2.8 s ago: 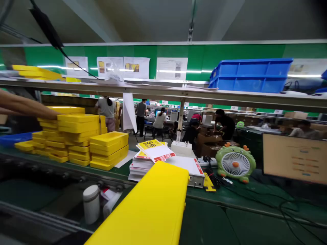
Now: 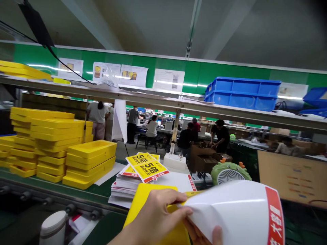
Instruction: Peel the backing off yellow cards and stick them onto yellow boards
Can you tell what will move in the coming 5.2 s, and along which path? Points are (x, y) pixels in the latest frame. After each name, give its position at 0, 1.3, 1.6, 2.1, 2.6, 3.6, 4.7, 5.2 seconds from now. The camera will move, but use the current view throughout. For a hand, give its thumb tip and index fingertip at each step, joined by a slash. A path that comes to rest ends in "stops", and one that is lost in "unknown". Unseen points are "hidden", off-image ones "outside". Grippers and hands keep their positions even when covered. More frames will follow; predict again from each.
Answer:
yellow printed sticker card: (192, 197) (164, 194) (113, 154) (150, 174) (176, 215) (165, 235) stops
white backing sheet with red strip: (238, 212) (205, 187) (195, 179) (183, 174) hidden hidden hidden hidden
left hand: (190, 212)/(189, 205) (151, 174)/(151, 176) (90, 156)/(91, 154) (161, 217)/(166, 214) (146, 220)/(142, 210) (133, 244)/(129, 243) (132, 243)/(127, 244) (132, 240)/(127, 243)

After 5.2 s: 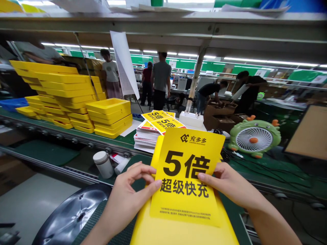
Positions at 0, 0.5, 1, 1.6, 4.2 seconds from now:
right hand: (197, 177)/(189, 177) (198, 178)/(188, 172) (198, 179)/(188, 171) (204, 181)/(197, 176) unknown

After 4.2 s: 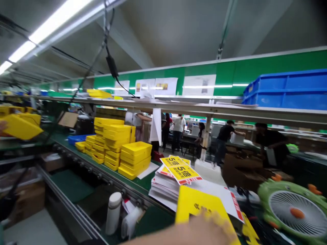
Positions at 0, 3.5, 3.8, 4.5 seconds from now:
yellow printed sticker card: (185, 174) (116, 133) (126, 143) (204, 220)
backing sheet with yellow stickers: (180, 169) (164, 174) (169, 172) (170, 173)

